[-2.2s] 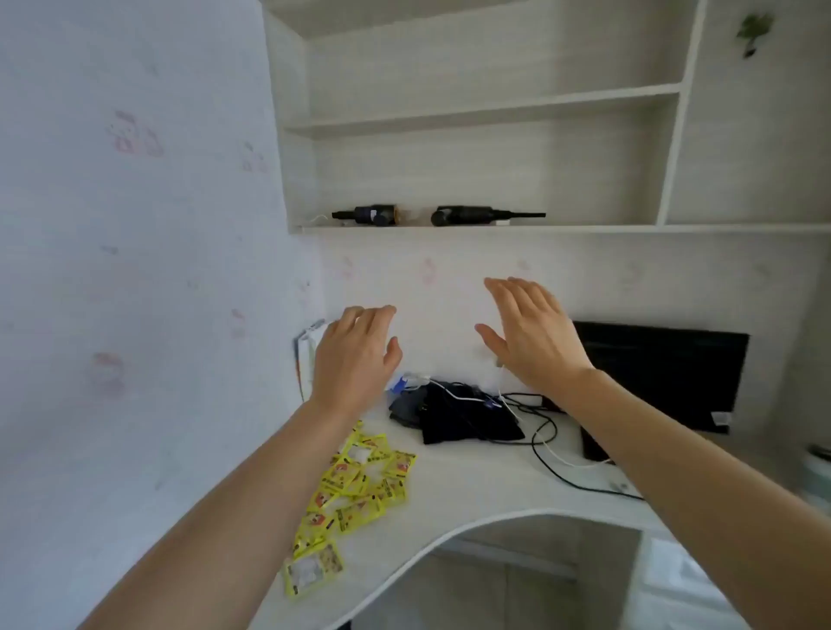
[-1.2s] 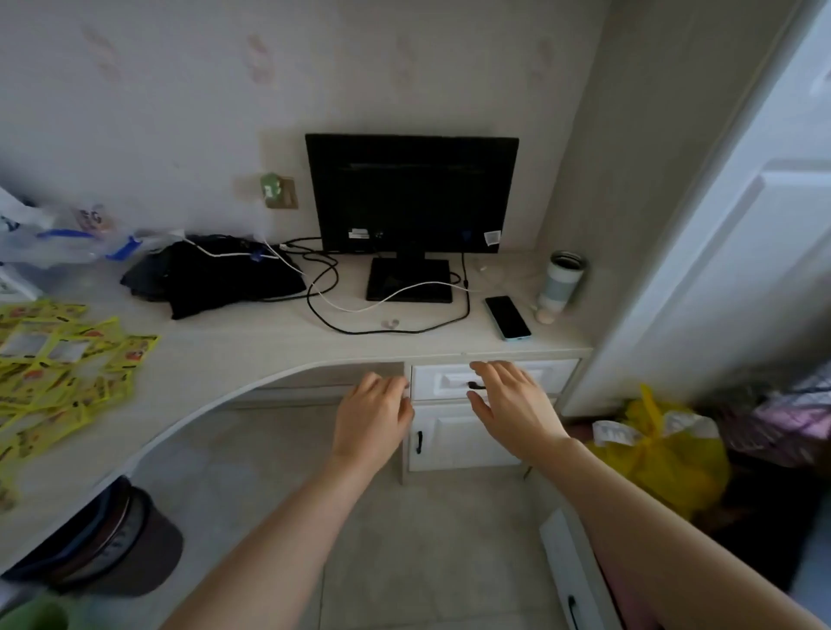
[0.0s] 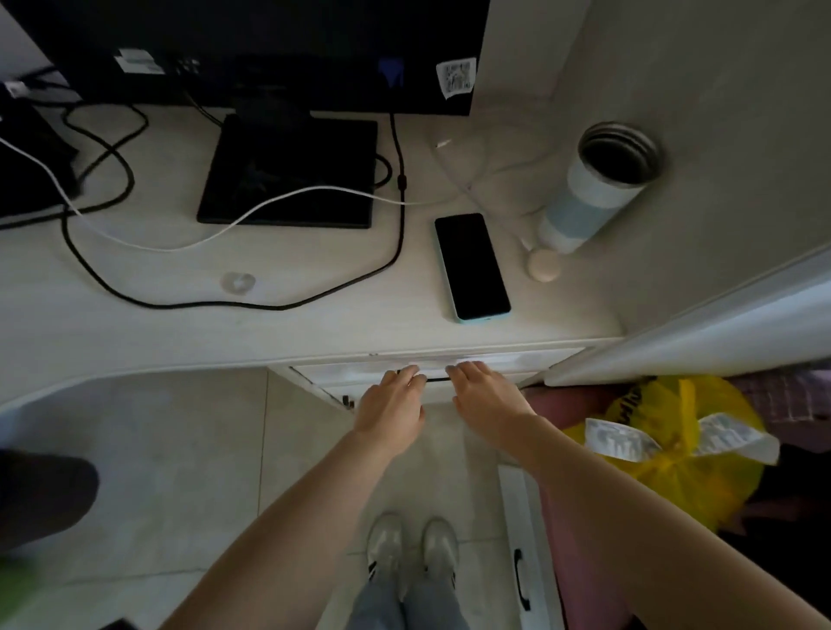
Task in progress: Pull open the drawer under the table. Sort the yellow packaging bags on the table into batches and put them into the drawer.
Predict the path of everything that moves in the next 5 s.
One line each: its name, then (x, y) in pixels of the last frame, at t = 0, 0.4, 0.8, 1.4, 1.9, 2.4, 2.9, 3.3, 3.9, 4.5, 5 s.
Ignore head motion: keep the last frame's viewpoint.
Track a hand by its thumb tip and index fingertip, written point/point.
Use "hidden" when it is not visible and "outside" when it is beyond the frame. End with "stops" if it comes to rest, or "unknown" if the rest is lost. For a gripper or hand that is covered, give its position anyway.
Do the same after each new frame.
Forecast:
white drawer with black handle: (439, 365) (439, 366) (441, 373) (444, 380) (445, 394) (447, 411) (448, 421) (453, 430) (454, 441) (430, 423) (430, 423)
left hand: (416, 401)/(420, 371) (422, 404)/(427, 370) (420, 424)/(426, 392) (397, 413)/(398, 384) (398, 434)/(398, 408) (401, 480)/(401, 452) (405, 531)/(405, 501) (406, 559)/(409, 528) (395, 578)/(401, 536) (74, 594)/(83, 552) outside
right hand: (466, 401)/(456, 378) (475, 423)/(460, 402) (478, 439)/(461, 416) (485, 456)/(469, 440) (477, 474)/(457, 453) (480, 503)/(457, 499) (482, 561)/(462, 542) (489, 603)/(469, 580) outside/(470, 607) (281, 513)/(262, 494) outside

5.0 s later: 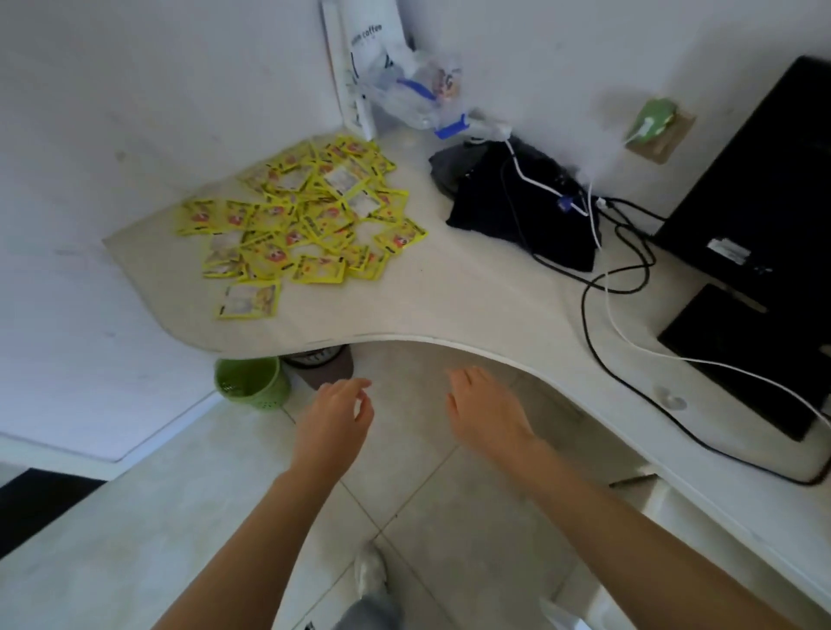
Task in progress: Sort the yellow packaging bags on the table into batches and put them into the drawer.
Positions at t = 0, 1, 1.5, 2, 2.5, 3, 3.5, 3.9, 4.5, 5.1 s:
bunch of yellow snack packets: (248, 300) (257, 298) (254, 299) (250, 270) (269, 260) (268, 261) (256, 238) (225, 239) (227, 251) (222, 240)
bunch of yellow snack packets: (319, 269) (311, 261) (313, 264) (314, 262) (336, 259) (338, 263) (335, 241) (384, 228) (391, 233) (383, 225)
left hand: (365, 397)/(366, 380) (251, 307)/(249, 278) (241, 325)/(246, 291) (250, 281)/(242, 267) (265, 260)/(285, 237) (250, 267)/(272, 248) (260, 244)/(258, 227) (238, 233)/(226, 238) (238, 245)/(208, 244) (236, 232)/(215, 232)
right hand: (449, 386)/(450, 368) (310, 271)/(322, 254) (315, 267)/(312, 249) (307, 271)/(313, 249) (336, 262)/(347, 243) (344, 273)/(352, 248) (330, 247)/(344, 240) (372, 222)/(385, 232) (376, 231)/(409, 228) (371, 230)/(395, 223)

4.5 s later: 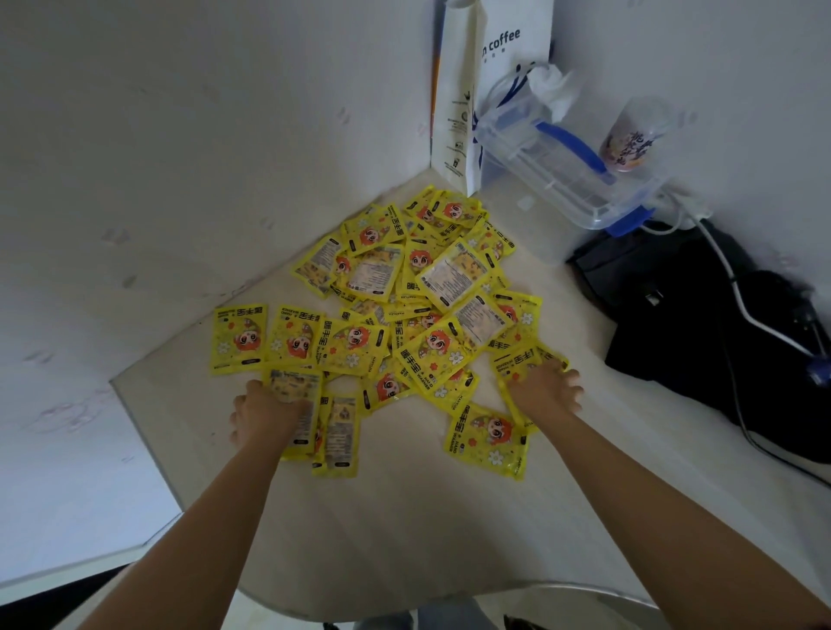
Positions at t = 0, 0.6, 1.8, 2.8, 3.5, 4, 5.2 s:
bunch of yellow snack packets: (293, 409) (290, 407) (439, 497) outside outside outside outside
bunch of yellow snack packets: (527, 379) (516, 367) (562, 553) outside outside outside outside
left hand: (310, 402)/(265, 396) (311, 394)/(277, 389) (465, 502)/(442, 460) outside outside outside outside
right hand: (509, 379)/(555, 372) (502, 378)/(533, 363) (547, 551)/(590, 553) outside outside outside outside

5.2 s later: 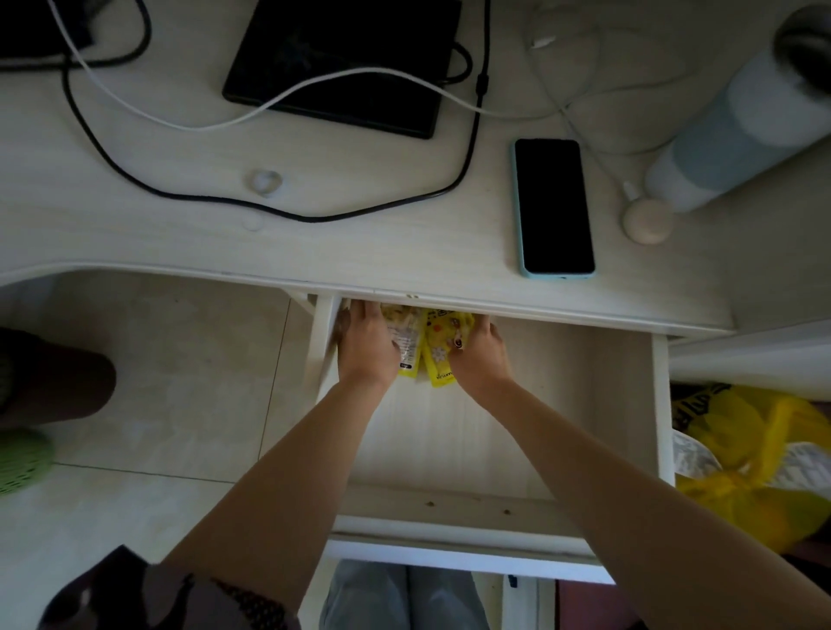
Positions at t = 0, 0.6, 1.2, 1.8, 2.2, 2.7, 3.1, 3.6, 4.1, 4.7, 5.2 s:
bunch of yellow snack packets: (400, 340) (379, 334) stops
bunch of yellow snack packets: (447, 344) (447, 327) stops
left hand: (385, 342)/(370, 293) (323, 401)/(319, 364) outside outside outside outside outside outside outside outside outside
right hand: (457, 348)/(469, 320) (392, 393)/(395, 352) outside outside outside outside outside outside outside outside outside

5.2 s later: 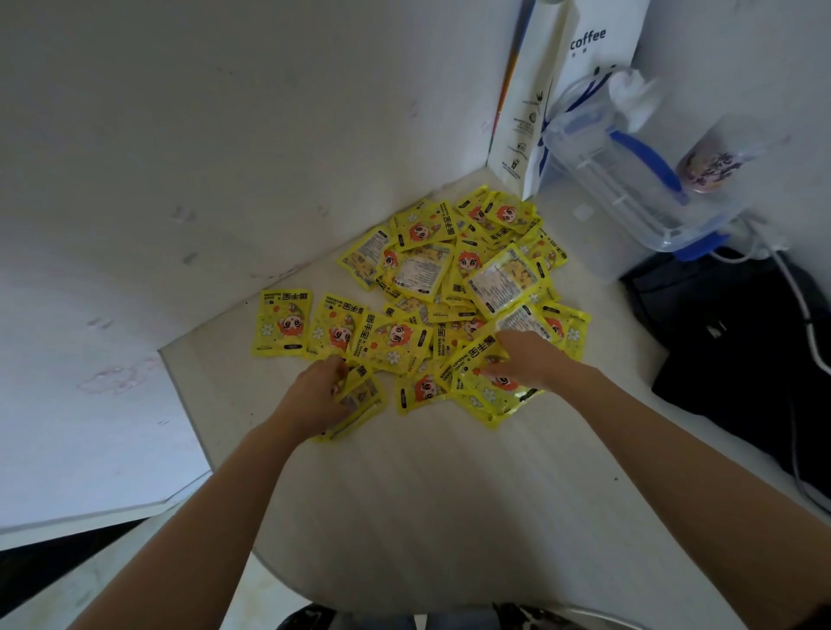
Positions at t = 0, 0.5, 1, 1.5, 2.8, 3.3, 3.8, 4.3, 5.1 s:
bunch of yellow snack packets: (351, 396) (386, 344) (396, 354) (396, 360) (403, 470) (380, 599) outside outside outside
bunch of yellow snack packets: (486, 374) (487, 397) (474, 392) (470, 397) (509, 467) (480, 621) outside outside outside
left hand: (351, 403)/(345, 377) (378, 353)/(373, 323) (385, 368)/(402, 324) (389, 370)/(397, 333) (422, 470)/(406, 455) (398, 610)/(388, 587) outside outside outside
right hand: (480, 369)/(501, 358) (484, 396)/(499, 378) (469, 385)/(490, 376) (465, 393)/(485, 380) (508, 461)/(532, 459) (481, 623)/(516, 593) outside outside outside

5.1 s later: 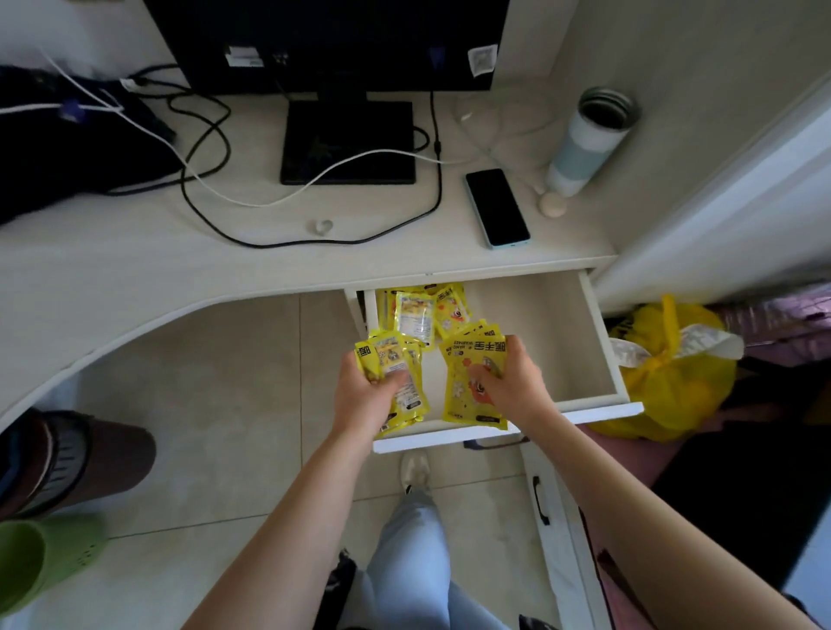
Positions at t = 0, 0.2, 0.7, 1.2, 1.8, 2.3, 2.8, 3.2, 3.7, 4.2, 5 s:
bunch of yellow snack packets: (395, 379) (415, 355) (420, 343) (416, 322) (415, 321) (417, 327) (408, 323) (408, 323) (408, 323) (408, 323) hidden
bunch of yellow snack packets: (475, 375) (483, 351) (479, 335) (456, 320) (448, 322) (450, 329) (448, 317) (448, 317) (448, 317) (448, 317) hidden
left hand: (406, 372)/(380, 357) (428, 345)/(403, 330) (435, 333)/(410, 324) (425, 313)/(404, 309) (416, 310)/(387, 291) (417, 325)/(404, 298) (420, 347)/(413, 328) (352, 405)/(344, 390) (129, 598)/(122, 577) outside outside
right hand: (472, 364)/(489, 354) (479, 334)/(496, 327) (475, 320)/(492, 315) (454, 306)/(464, 302) (457, 308)/(461, 297) (470, 314)/(474, 296) (472, 336)/(464, 314) (404, 378)/(391, 353) (201, 507)/(192, 480) outside outside

